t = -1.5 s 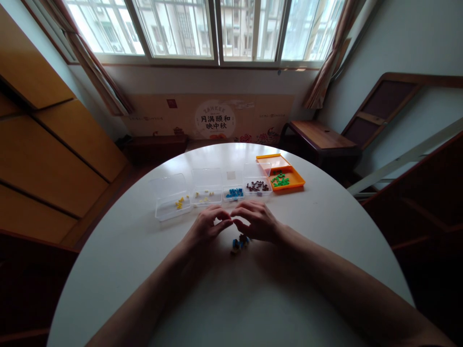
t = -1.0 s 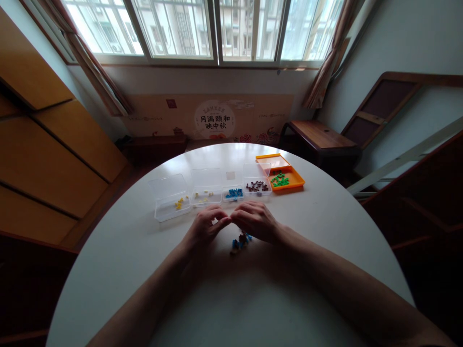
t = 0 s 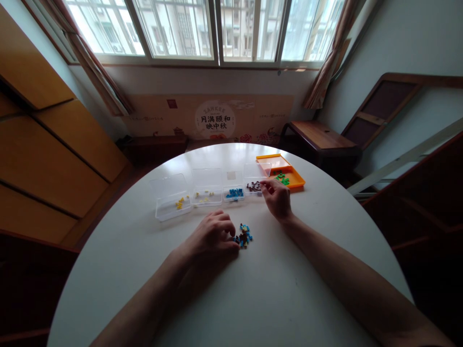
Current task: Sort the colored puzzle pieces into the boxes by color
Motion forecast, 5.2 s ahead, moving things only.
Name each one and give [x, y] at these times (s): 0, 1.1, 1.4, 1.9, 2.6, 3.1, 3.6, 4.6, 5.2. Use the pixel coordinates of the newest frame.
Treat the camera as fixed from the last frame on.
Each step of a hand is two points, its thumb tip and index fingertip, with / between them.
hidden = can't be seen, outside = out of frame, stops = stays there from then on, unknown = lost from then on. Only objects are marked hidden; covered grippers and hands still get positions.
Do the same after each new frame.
small brown puzzle piece: hidden hidden hidden [241, 236] [231, 215] [232, 213] [256, 186] hidden hidden
left hand: [240, 247]/[232, 240] [236, 236]/[238, 238] [239, 240]/[241, 238] [241, 239]/[242, 239] [230, 214]/[229, 217] [233, 213]/[232, 216] [236, 225]/[237, 223] [235, 228]/[237, 234] [233, 215]/[228, 216]
right hand: [262, 185]/[260, 184] [260, 188]/[257, 188] [259, 187]/[257, 188] [259, 188]/[256, 188] [240, 212]/[236, 208] [234, 217]/[234, 217] [258, 187]/[256, 187] [261, 187]/[257, 186] [237, 215]/[233, 216]

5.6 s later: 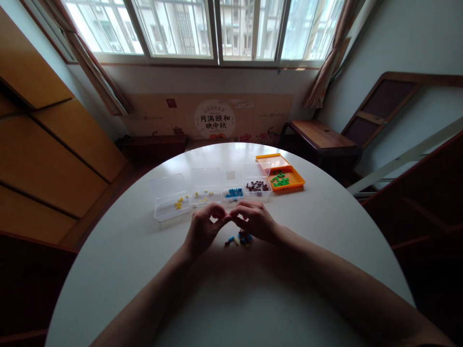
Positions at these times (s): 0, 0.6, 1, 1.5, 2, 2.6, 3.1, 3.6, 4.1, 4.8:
small blue puzzle piece: [230, 215] [239, 189] hidden hidden hidden hidden hidden hidden hidden hidden
small blue puzzle piece: [231, 239] [231, 239] [231, 239] [230, 226] [228, 214] [226, 212] [238, 194] hidden hidden hidden
left hand: [233, 215]/[225, 219] [230, 216]/[225, 220] [222, 235]/[224, 232] [226, 240]/[230, 239] [227, 214]/[226, 218] [222, 209]/[220, 215] [206, 206]/[205, 214] [215, 212]/[216, 214] [238, 235]/[240, 237] [240, 232]/[242, 234]
right hand: [232, 217]/[232, 220] [241, 191]/[236, 189] [246, 195]/[242, 194] [244, 198]/[240, 199] [237, 210]/[232, 209] [231, 213]/[230, 217] [239, 194]/[237, 196] [245, 190]/[242, 190] [246, 195]/[243, 194] [248, 196]/[244, 196]

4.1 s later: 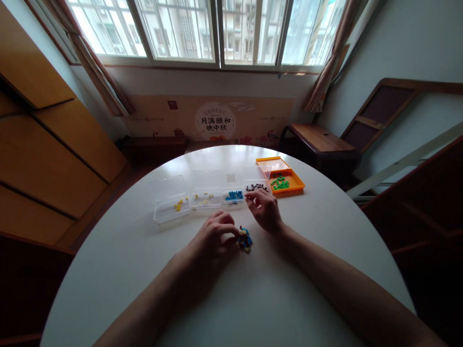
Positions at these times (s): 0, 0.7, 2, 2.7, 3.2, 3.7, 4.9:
left hand: [240, 238]/[243, 241] [243, 235]/[245, 238] [225, 212]/[224, 216] [212, 226]/[221, 225] [227, 239]/[241, 237] [232, 234]/[234, 240] [231, 215]/[233, 216]
right hand: [249, 199]/[245, 198] [251, 199]/[247, 199] [241, 206]/[239, 210] [244, 194]/[240, 193] [246, 205]/[242, 206] [245, 207]/[241, 208] [233, 214]/[234, 218]

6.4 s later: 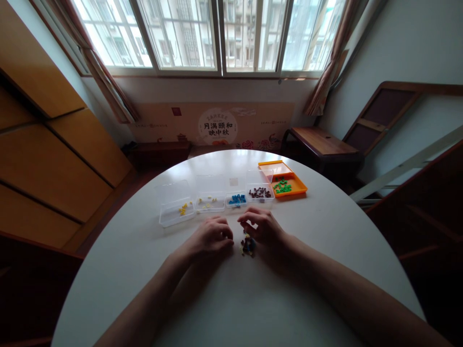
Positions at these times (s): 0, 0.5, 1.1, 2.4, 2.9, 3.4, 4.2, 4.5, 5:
oblong brown puzzle piece: hidden [237, 225] [267, 189] hidden hidden hidden hidden hidden hidden
small brown puzzle piece: hidden hidden hidden [238, 221] [240, 220] [271, 186] hidden hidden hidden
small brown puzzle piece: hidden hidden hidden hidden hidden hidden hidden [246, 231] [241, 220]
left hand: [233, 241]/[231, 243] [237, 223]/[233, 230] [247, 239]/[244, 238] [238, 222]/[238, 226] [238, 222]/[238, 226] [239, 228]/[240, 231] [245, 241]/[251, 244] [246, 230]/[245, 233] [243, 218]/[240, 221]
right hand: [243, 222]/[239, 225] [239, 226]/[239, 228] [268, 191]/[267, 190] [246, 218]/[243, 218] [243, 221]/[240, 224] [272, 186]/[270, 186] [267, 194]/[264, 193] [262, 200]/[258, 200] [243, 221]/[243, 223]

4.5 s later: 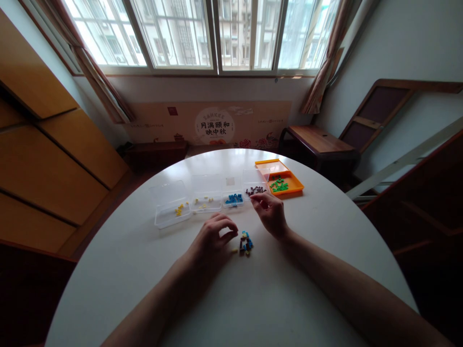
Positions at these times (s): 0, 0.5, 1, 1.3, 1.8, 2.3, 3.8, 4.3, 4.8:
small brown puzzle piece: [237, 232] [233, 221] [241, 207] [265, 184] hidden hidden hidden hidden hidden
small blue puzzle piece: hidden hidden hidden hidden hidden [237, 233] [234, 201] hidden hidden
left hand: [237, 231]/[237, 235] [234, 219]/[231, 222] [231, 217]/[232, 221] [234, 223]/[234, 226] [237, 238]/[246, 235] [236, 232]/[236, 237] [227, 223]/[226, 229] [234, 238]/[242, 234] [238, 237]/[243, 237]
right hand: [254, 200]/[250, 200] [234, 222]/[234, 225] [244, 208]/[242, 209] [265, 187]/[265, 182] [264, 191]/[263, 188] [252, 202]/[249, 201] [235, 202]/[234, 204] [242, 203]/[239, 203] [243, 208]/[240, 210]

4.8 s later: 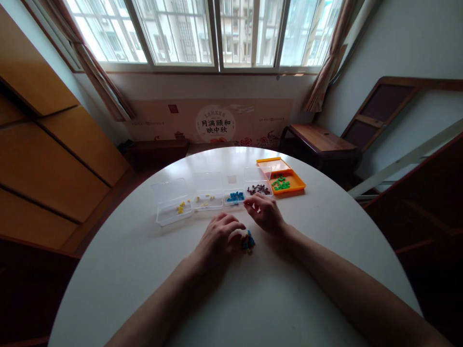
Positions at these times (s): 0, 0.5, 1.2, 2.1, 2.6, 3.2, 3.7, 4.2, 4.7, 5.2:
small pale yellow puzzle piece: hidden hidden hidden [231, 224] [233, 219] [205, 200] hidden hidden hidden hidden
small brown puzzle piece: hidden hidden hidden hidden hidden hidden [241, 233] [261, 187] hidden hidden
left hand: [241, 234]/[247, 233] [242, 235]/[245, 239] [225, 228]/[231, 230] [223, 225]/[229, 227] [233, 221]/[232, 222] [204, 201]/[204, 204] [231, 224]/[232, 227] [233, 228]/[233, 231] [242, 240]/[247, 240] [241, 236]/[240, 239]
right hand: [247, 205]/[244, 207] [246, 209]/[243, 212] [247, 238]/[243, 241] [235, 225]/[234, 230] [235, 219]/[235, 220] [242, 215]/[240, 215] [246, 235]/[244, 236] [262, 187]/[262, 188] [262, 190]/[260, 189] [249, 204]/[246, 205]

